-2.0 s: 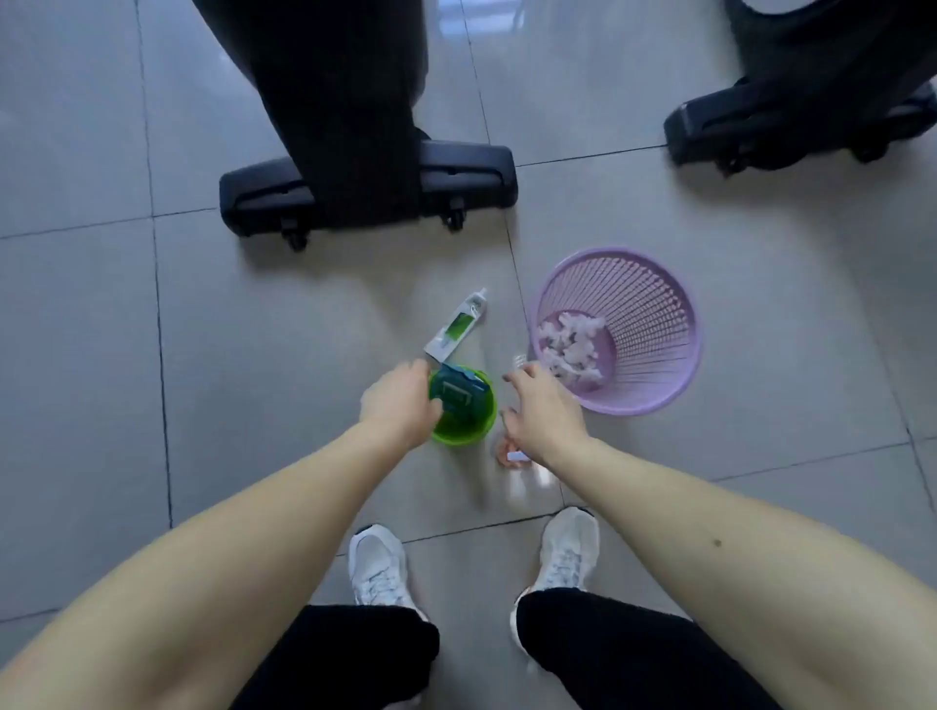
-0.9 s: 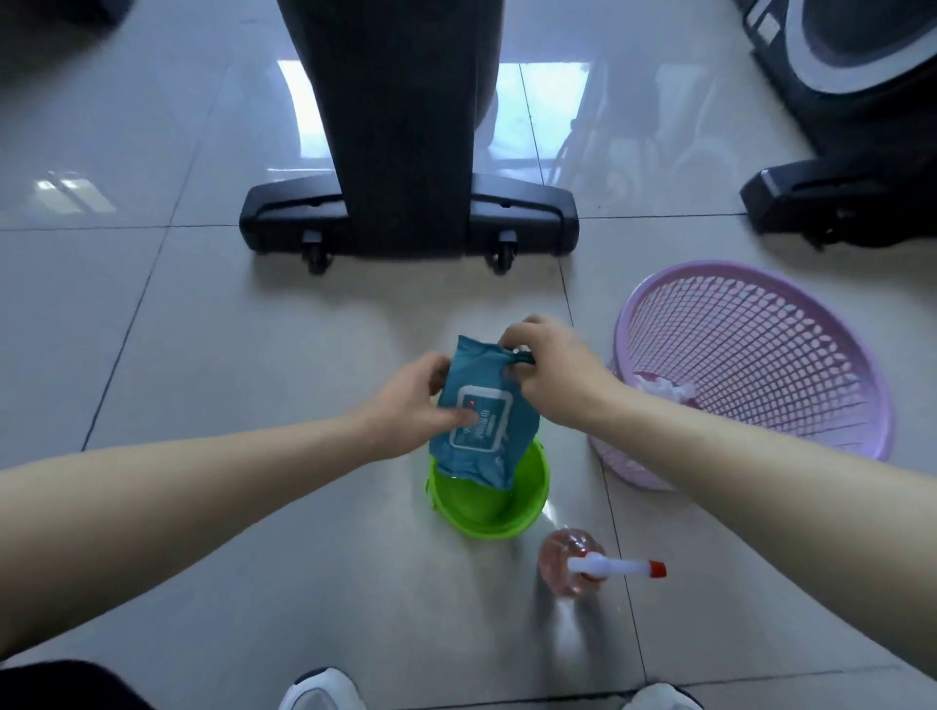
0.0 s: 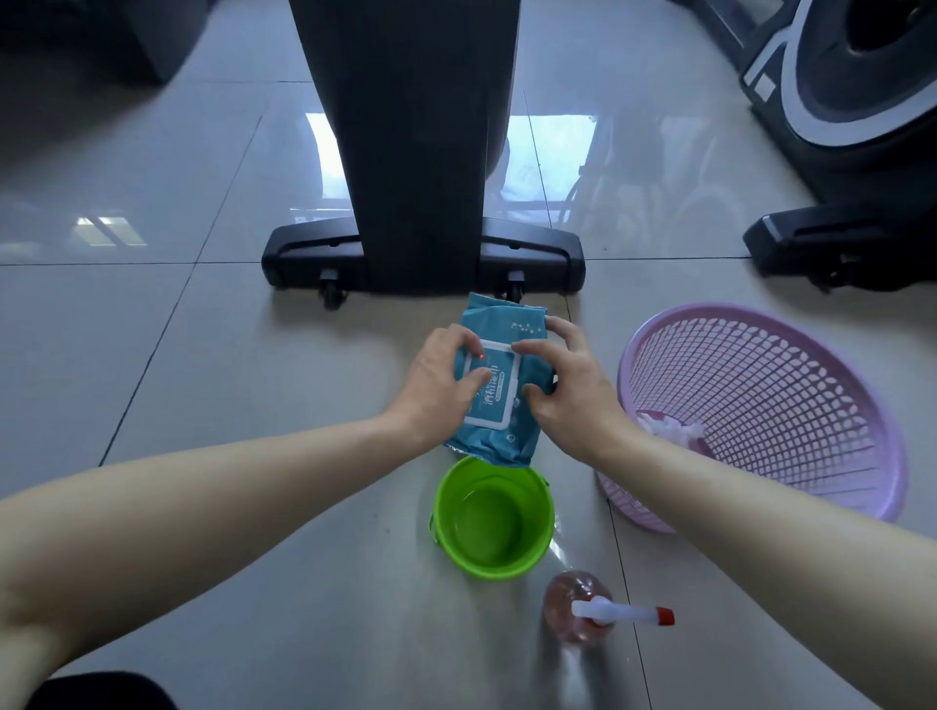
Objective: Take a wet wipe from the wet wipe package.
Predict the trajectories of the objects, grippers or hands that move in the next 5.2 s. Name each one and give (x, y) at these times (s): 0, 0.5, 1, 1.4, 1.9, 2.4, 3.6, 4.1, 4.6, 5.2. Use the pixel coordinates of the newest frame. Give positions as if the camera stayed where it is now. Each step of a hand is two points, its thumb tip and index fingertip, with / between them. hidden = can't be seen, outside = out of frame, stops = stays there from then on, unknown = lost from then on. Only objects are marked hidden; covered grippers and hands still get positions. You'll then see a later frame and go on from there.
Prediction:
teal wet wipe package: (498, 382) (499, 390) (498, 392) (501, 390) (506, 392) (506, 399) (504, 399) (505, 400) (503, 387) (506, 392)
left hand: (484, 371)/(475, 351) (516, 393)/(478, 366) (510, 396)/(478, 369) (514, 396)/(483, 366) (473, 392)/(485, 383) (467, 403)/(499, 381) (472, 413)/(503, 379) (474, 415)/(500, 379) (464, 399)/(498, 366) (469, 404)/(500, 370)
right hand: (531, 388)/(515, 349) (530, 394)/(510, 350) (532, 395)/(510, 359) (536, 393)/(510, 361) (537, 396)/(504, 371) (529, 397)/(515, 413) (517, 409)/(514, 415) (515, 409)/(519, 416) (514, 410)/(518, 407) (518, 409)/(524, 413)

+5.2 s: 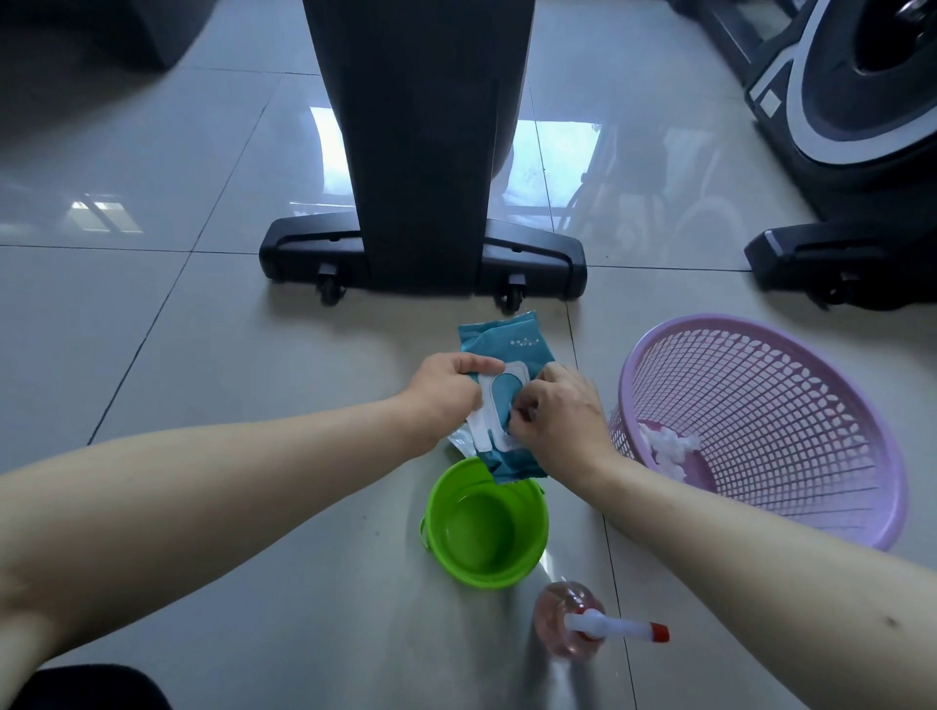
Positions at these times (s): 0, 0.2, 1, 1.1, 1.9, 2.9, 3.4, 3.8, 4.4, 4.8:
teal wet wipe package: (505, 397) (492, 389) (497, 378) (501, 374) (501, 374) (514, 389) (510, 392) (512, 387) (511, 372) (503, 373)
white wet wipe: hidden (502, 408) (513, 386) (521, 374) (519, 383) (535, 397) (526, 402) (528, 400) (526, 390) (523, 386)
left hand: (467, 408)/(500, 374) (452, 397)/(484, 365) (463, 382)/(490, 352) (468, 378)/(491, 348) (466, 375)/(494, 345) (477, 398)/(508, 359) (473, 396)/(500, 357) (477, 393)/(503, 351) (474, 385)/(500, 343) (484, 392)/(499, 342)
right hand: (516, 414)/(522, 418) (502, 411)/(519, 419) (511, 376)/(522, 392) (521, 355)/(526, 372) (528, 368)/(533, 377) (517, 391)/(513, 388) (512, 392)/(513, 392) (517, 389)/(515, 392) (518, 386)/(527, 395) (503, 388)/(507, 396)

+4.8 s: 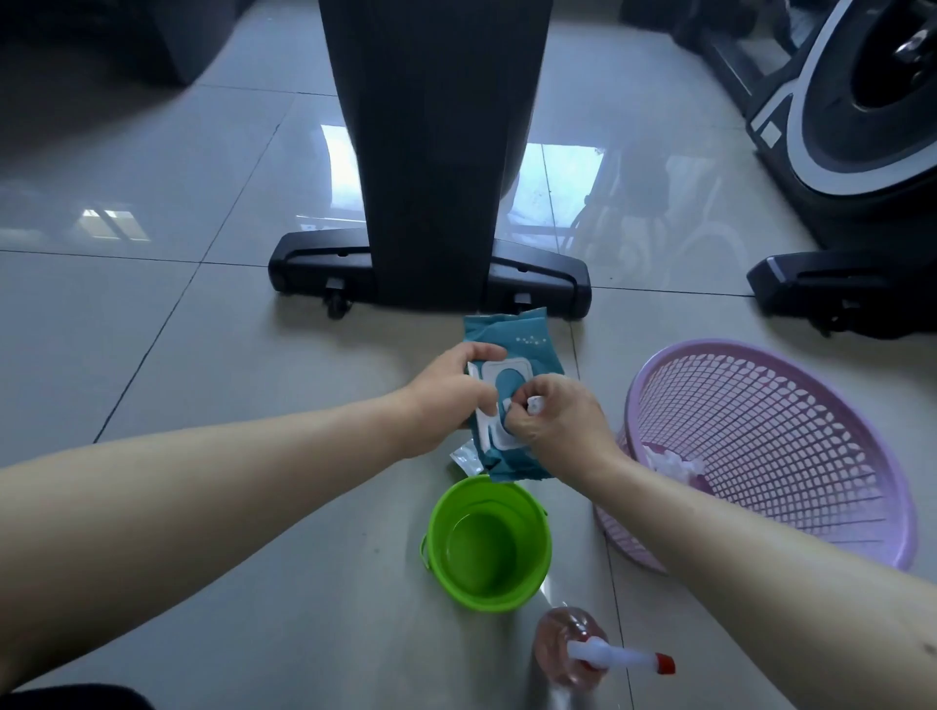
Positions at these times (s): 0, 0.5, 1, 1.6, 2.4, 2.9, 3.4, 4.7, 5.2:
teal wet wipe package: (511, 392) (395, 418) (350, 483) (348, 493) (357, 479) (402, 390) (463, 382) (486, 395) (484, 395)
white wet wipe: (530, 405) (410, 429) (357, 500) (351, 512) (365, 498) (414, 395) (486, 397) (502, 396) (511, 380)
left hand: (491, 411)/(507, 361) (349, 439)/(381, 390) (310, 499)/(343, 462) (317, 499)/(318, 480) (325, 484)/(336, 466) (379, 384)/(377, 367) (442, 373)/(438, 353) (458, 387)/(462, 365) (463, 382)/(461, 362)
right hand: (509, 407)/(514, 415) (401, 427)/(405, 431) (362, 489)/(368, 490) (358, 544)/(357, 539) (356, 493)/(357, 501) (420, 381)/(417, 390) (483, 370)/(487, 375) (506, 370)/(512, 388) (491, 374)/(521, 352)

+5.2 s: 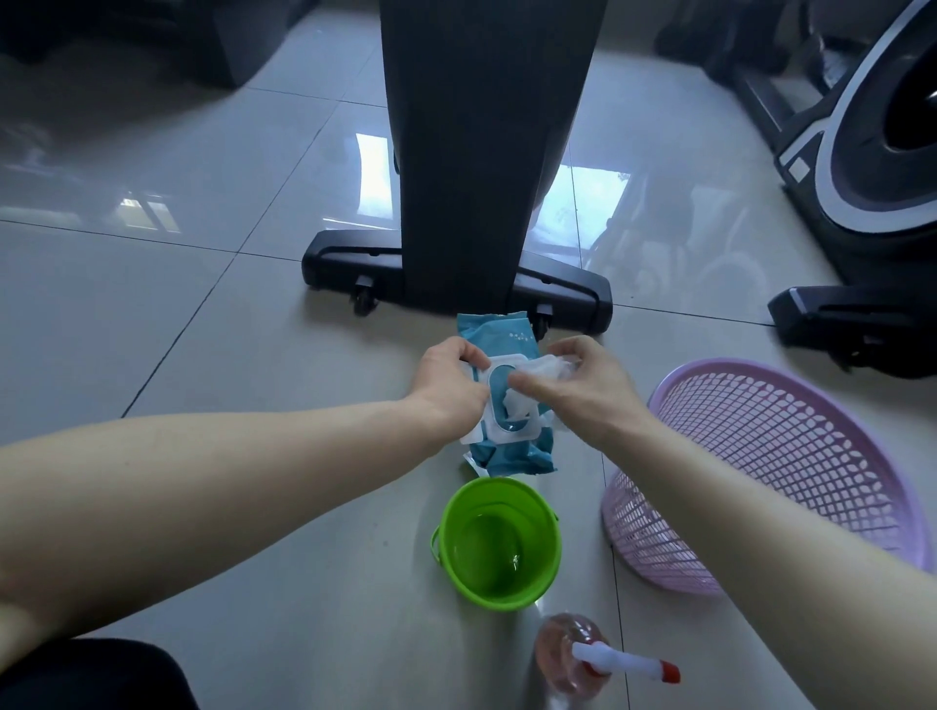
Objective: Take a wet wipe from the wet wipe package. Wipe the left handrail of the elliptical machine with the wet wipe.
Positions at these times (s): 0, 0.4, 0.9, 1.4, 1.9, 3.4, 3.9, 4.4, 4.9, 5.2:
teal wet wipe package: (507, 394) (505, 388) (503, 392) (499, 393) (507, 383) (516, 423) (516, 451) (505, 515) (541, 440) (541, 440)
white wet wipe: (534, 381) (539, 373) (534, 373) (561, 365) (558, 382) (577, 395) (575, 408) (585, 549) (621, 310) hidden
left hand: (488, 380)/(487, 360) (486, 375)/(485, 356) (480, 380)/(481, 362) (475, 381)/(476, 364) (487, 371)/(483, 352) (509, 405)/(502, 375) (511, 429)/(505, 411) (477, 505)/(483, 497) (604, 293)/(596, 307) unknown
right hand: (516, 373)/(545, 355) (572, 348)/(547, 338) (530, 364)/(534, 356) (569, 338)/(584, 330) (509, 411)/(545, 346) (524, 420)/(558, 348) (537, 429)/(562, 389) (532, 516)/(547, 483) (613, 342)/(596, 288) unknown

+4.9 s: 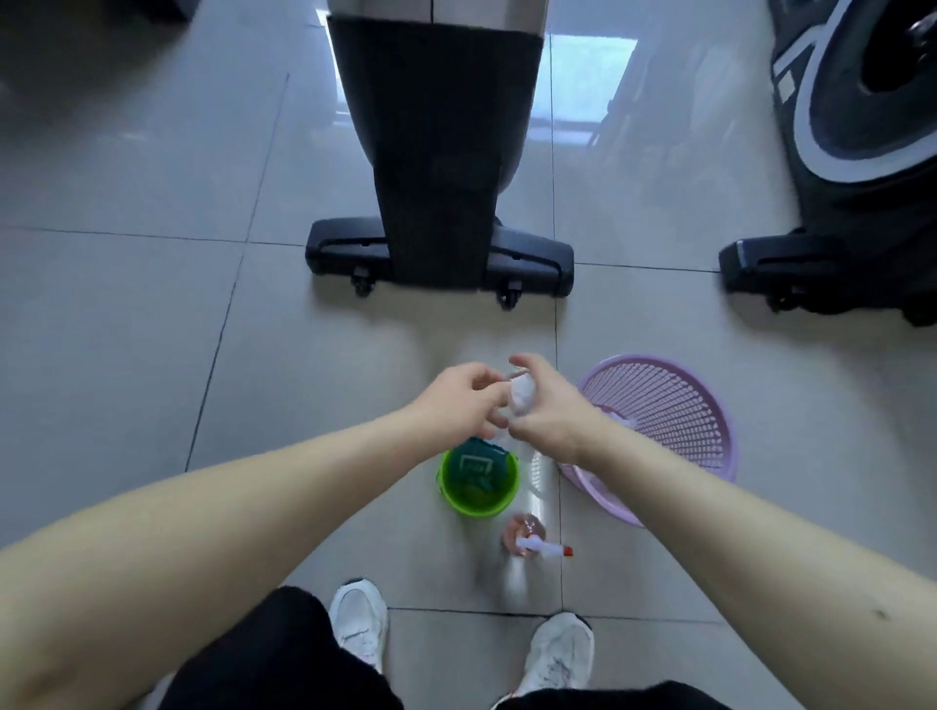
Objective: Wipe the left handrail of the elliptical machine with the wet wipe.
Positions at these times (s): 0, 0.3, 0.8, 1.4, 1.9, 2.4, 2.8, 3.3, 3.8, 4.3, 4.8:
white wet wipe: (520, 394) (598, 248) hidden hidden hidden outside outside outside outside outside outside
left hand: (506, 391)/(506, 390) (666, 122)/(616, 196) unknown
right hand: (507, 426)/(511, 367) (551, 331)/(542, 118) unknown

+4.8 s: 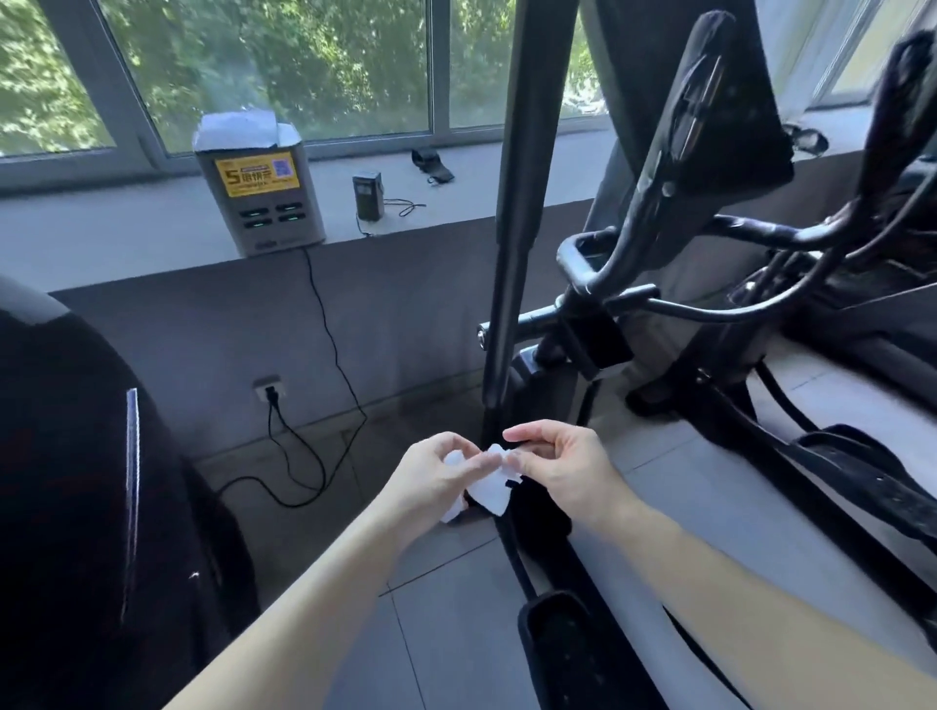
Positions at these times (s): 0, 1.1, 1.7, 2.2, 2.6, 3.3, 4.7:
white wet wipe: (490, 480) (514, 410) outside outside outside outside outside
small white scrap of wipe: (454, 490) (458, 394) (480, 27) outside outside hidden hidden
left hand: (502, 452)/(483, 466) (489, 393)/(475, 409) outside outside outside outside outside
right hand: (509, 461)/(506, 441) (537, 381)/(547, 388) outside outside outside outside outside

